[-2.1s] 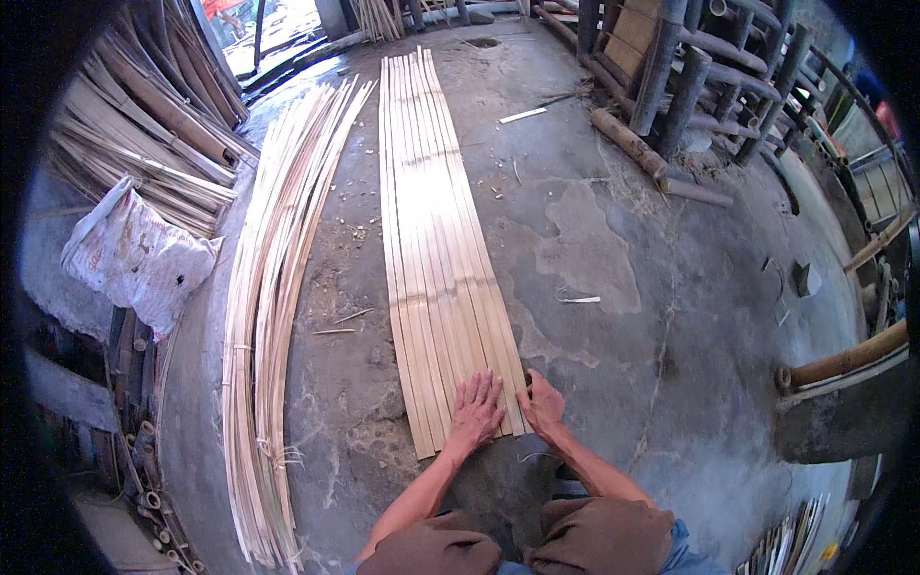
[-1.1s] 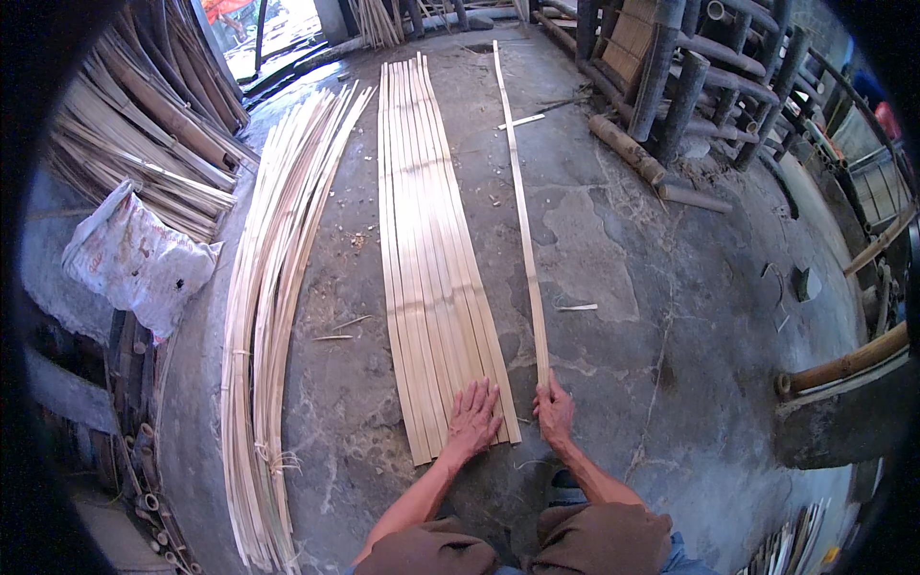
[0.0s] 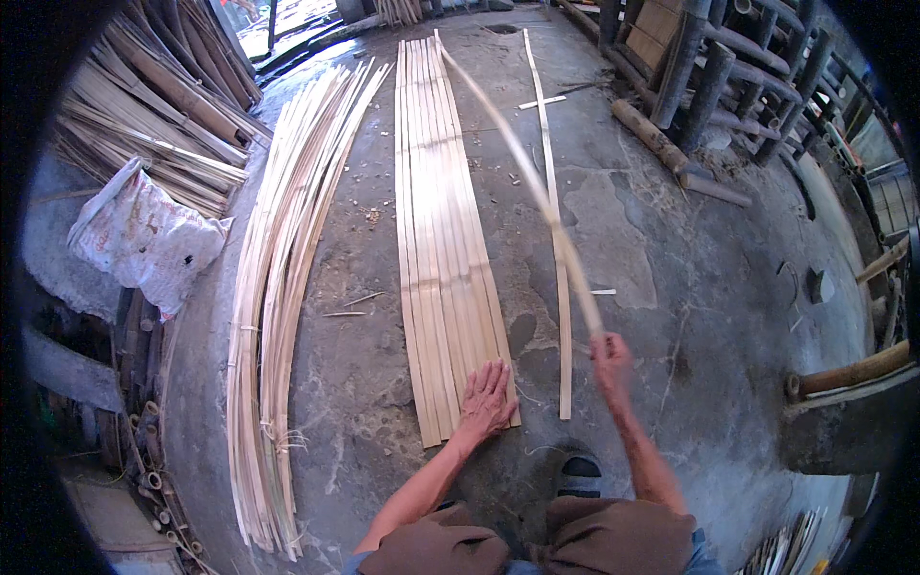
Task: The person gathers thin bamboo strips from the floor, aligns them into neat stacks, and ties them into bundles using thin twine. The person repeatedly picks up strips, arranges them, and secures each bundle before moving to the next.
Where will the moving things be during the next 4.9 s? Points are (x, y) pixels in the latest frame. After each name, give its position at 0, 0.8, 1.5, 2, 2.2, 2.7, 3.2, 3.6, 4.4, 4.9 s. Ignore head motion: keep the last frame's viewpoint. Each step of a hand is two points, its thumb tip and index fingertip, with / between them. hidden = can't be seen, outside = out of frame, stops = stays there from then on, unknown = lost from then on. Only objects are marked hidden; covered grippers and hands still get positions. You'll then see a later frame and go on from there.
flat bamboo strip: (542, 201) (594, 218) stops
flat bamboo strip: hidden (480, 235) (568, 209) (594, 217) (597, 222) (595, 236) stops
flat bamboo strip: hidden hidden (469, 232) (469, 232) (469, 232) (469, 232) (471, 230) (588, 201) (647, 189) (638, 210)
left hand: (516, 402)/(504, 367) (512, 398)/(499, 361) (505, 387)/(490, 353) (502, 384)/(486, 354) (501, 385)/(489, 357) (496, 370)/(489, 351) (498, 367)/(493, 354) (492, 374)/(488, 358) (491, 379)/(489, 363) (472, 376)/(471, 363)
right hand: (592, 340)/(593, 340) (570, 368)/(571, 353) (586, 350)/(591, 338) (604, 381)/(612, 363) (609, 387)/(618, 373) (501, 380)/(505, 370) (508, 373)/(514, 366) (638, 338)/(650, 321) (723, 328)/(728, 314) (517, 370)/(521, 361)

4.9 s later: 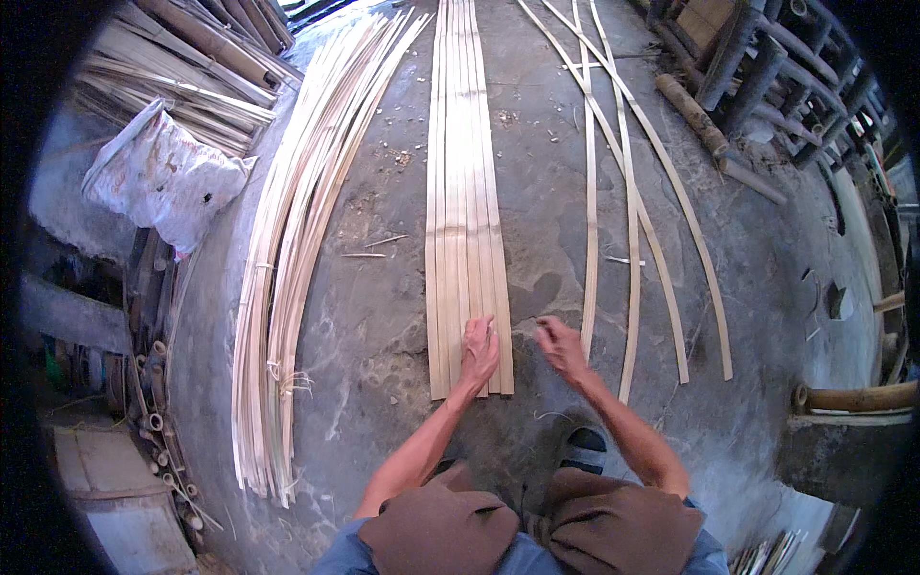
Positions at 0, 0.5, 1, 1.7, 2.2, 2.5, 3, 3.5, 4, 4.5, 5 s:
flat bamboo strip: (493, 194) (534, 187) (588, 177) (586, 195) stops
flat bamboo strip: hidden (482, 193) (482, 193) (482, 193) (520, 176) (625, 172) (645, 190) (649, 201) stops
flat bamboo strip: hidden hidden hidden hidden (474, 190) (474, 190) (474, 190) (474, 190) (496, 184) (617, 183) (643, 203)
left hand: (491, 331)/(491, 317) (502, 340)/(494, 318) (501, 339)/(490, 315) (488, 323)/(481, 306) (488, 334)/(479, 312) (495, 337)/(479, 313) (486, 335)/(476, 314) (494, 325)/(483, 307) (504, 323)/(494, 306) (453, 332)/(434, 311) (454, 337)/(430, 313)
right hand: (537, 330)/(542, 321) (558, 318)/(557, 322) (584, 325)/(603, 305) (505, 341)/(510, 328) (556, 312)/(558, 312) (659, 326)/(674, 307) (690, 351)/(699, 334) (514, 337)/(519, 327) (527, 317)/(527, 317) (612, 344)/(628, 325) (630, 366)/(641, 353)

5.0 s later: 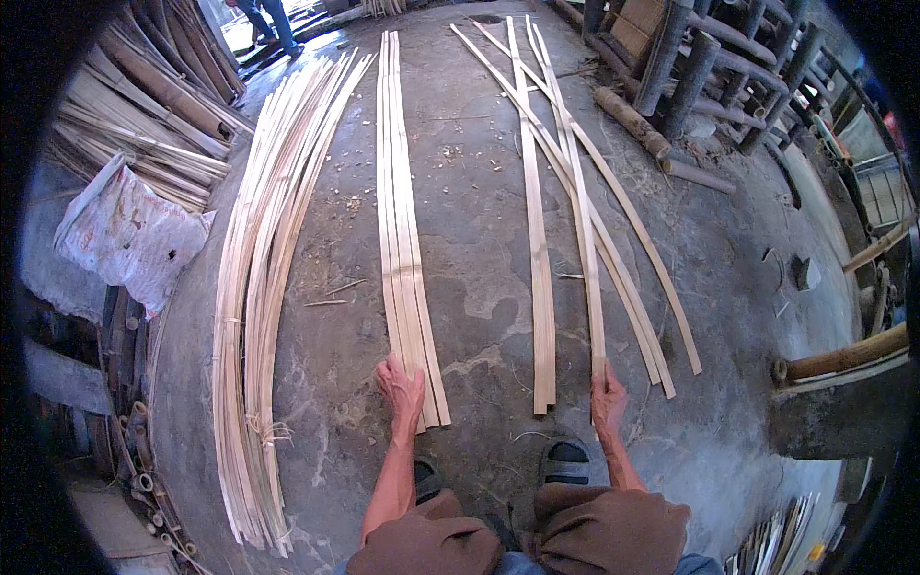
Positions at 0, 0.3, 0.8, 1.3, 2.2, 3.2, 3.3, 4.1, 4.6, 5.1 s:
flat bamboo strip: (413, 229) (413, 229) (410, 237) (572, 185) (671, 179) (621, 191) stops
flat bamboo strip: hidden hidden hidden (400, 230) (400, 230) (400, 230) (400, 230) (439, 203) (520, 190) (533, 216)
right hand: (596, 376)/(605, 362) (539, 370)/(543, 356) (435, 373)/(441, 370) (628, 325)/(632, 319) (707, 284)/(714, 274) (664, 312)/(670, 307) (596, 323)/(594, 319) (480, 327)/(485, 317) (531, 330)/(550, 305) (529, 339)/(543, 318)

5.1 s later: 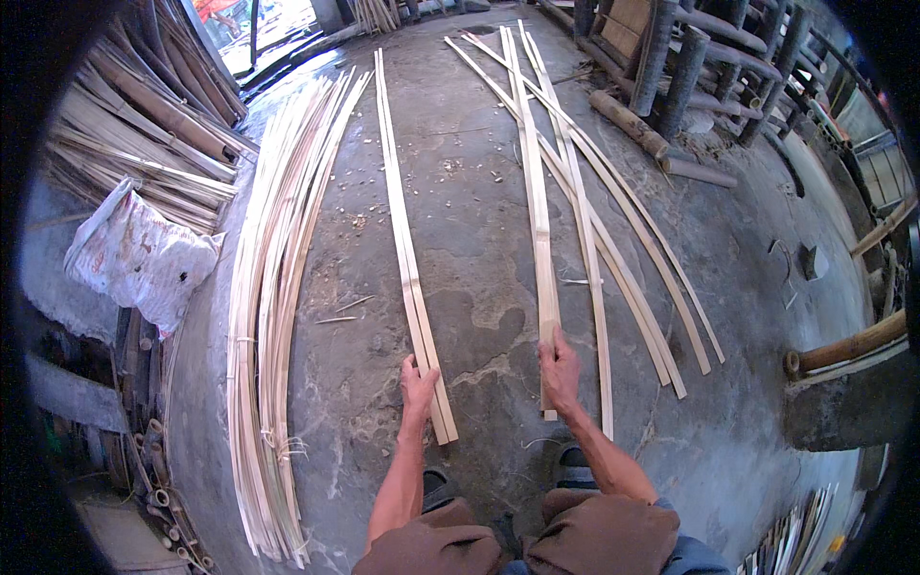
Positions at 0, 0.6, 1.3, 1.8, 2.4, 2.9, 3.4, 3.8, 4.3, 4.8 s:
flat bamboo strip: (407, 241) (426, 238) (562, 180) (601, 207) (596, 212) (596, 212) (596, 212) (596, 212) hidden hidden
flat bamboo strip: (398, 244) (422, 240) (421, 233) (421, 236) (466, 230) (551, 168) (594, 191) (596, 227) (570, 215) (570, 215)
left hand: (436, 372)/(415, 355) (498, 378)/(497, 371) (484, 385)/(486, 386) (476, 391)/(479, 389) (557, 413)/(559, 413) (548, 424)/(548, 423) (539, 428)/(541, 427) (535, 427)/(538, 425) (396, 430)/(390, 423) (270, 460)/(247, 460)
right hand: (542, 345)/(555, 324) (500, 382)/(497, 386) (631, 322)/(637, 308) (670, 331)/(673, 325) (566, 369)/(566, 355) (599, 338)/(608, 314) (611, 341)/(623, 324) (614, 349)/(618, 337) (631, 348)/(643, 332) (613, 338)/(615, 326)

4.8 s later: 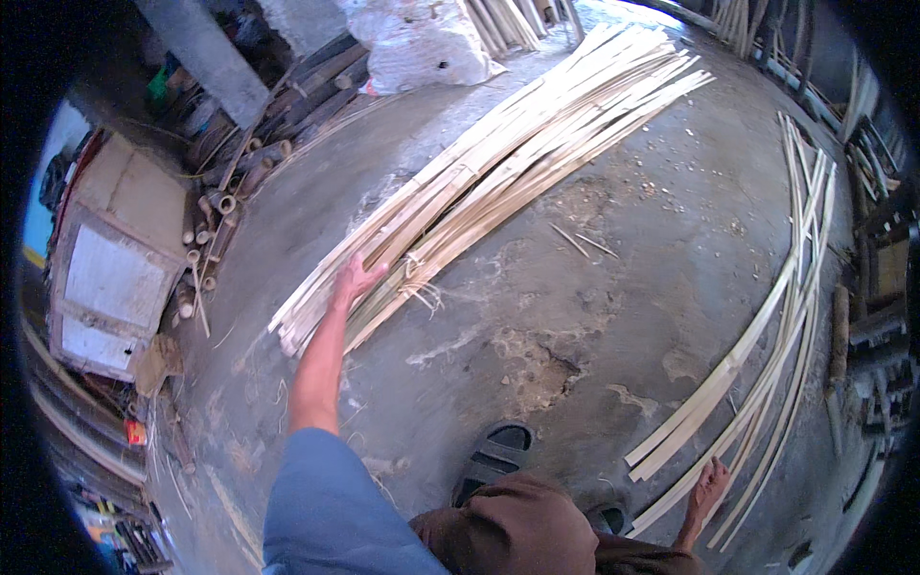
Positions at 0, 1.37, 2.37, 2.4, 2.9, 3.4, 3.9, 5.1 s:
tied bundle of bamboo strips: (486, 184) (527, 186) (646, 252) (648, 245) (504, 132) (561, 49) (658, 222) (615, 305)
left hand: (386, 272)/(360, 249) (411, 324)/(394, 282) (504, 504)/(515, 468) (505, 504)/(517, 467) (482, 446)/(486, 412) (428, 399)/(451, 375) (539, 413)/(540, 397) (526, 374)/(546, 405)
right hand: (709, 466)/(715, 459) (724, 391)/(724, 380) (588, 288)/(563, 287) (587, 292)/(562, 290) (365, 453)/(447, 303) (620, 132)/(647, 49) (683, 214)/(666, 210) (585, 358)/(585, 359)

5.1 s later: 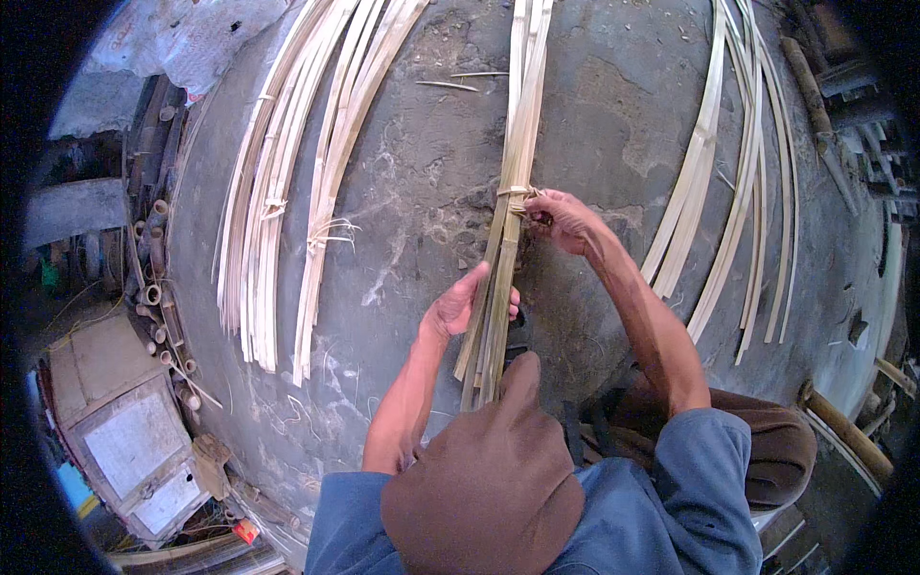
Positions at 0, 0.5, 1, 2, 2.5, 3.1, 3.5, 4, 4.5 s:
tied bundle of bamboo strips: (522, 129) (522, 118) (530, 107) (533, 75) (534, 68) (531, 85) (530, 115) (529, 123) (527, 105)
left hand: (473, 254)/(515, 271) (472, 206)/(523, 227) (519, 239)/(521, 227) (522, 241)/(518, 233) (524, 244)/(518, 239) (524, 245)/(518, 236) (507, 232)/(518, 234) (530, 177)/(536, 159) (519, 167)/(518, 164)
right hand: (526, 201)/(527, 203) (555, 159)/(557, 184) (528, 185)/(533, 186) (525, 173)/(538, 166) (521, 176)/(535, 174) (549, 153)/(552, 143) (543, 178)/(551, 177) (547, 176)/(553, 177) (551, 162)/(547, 181)

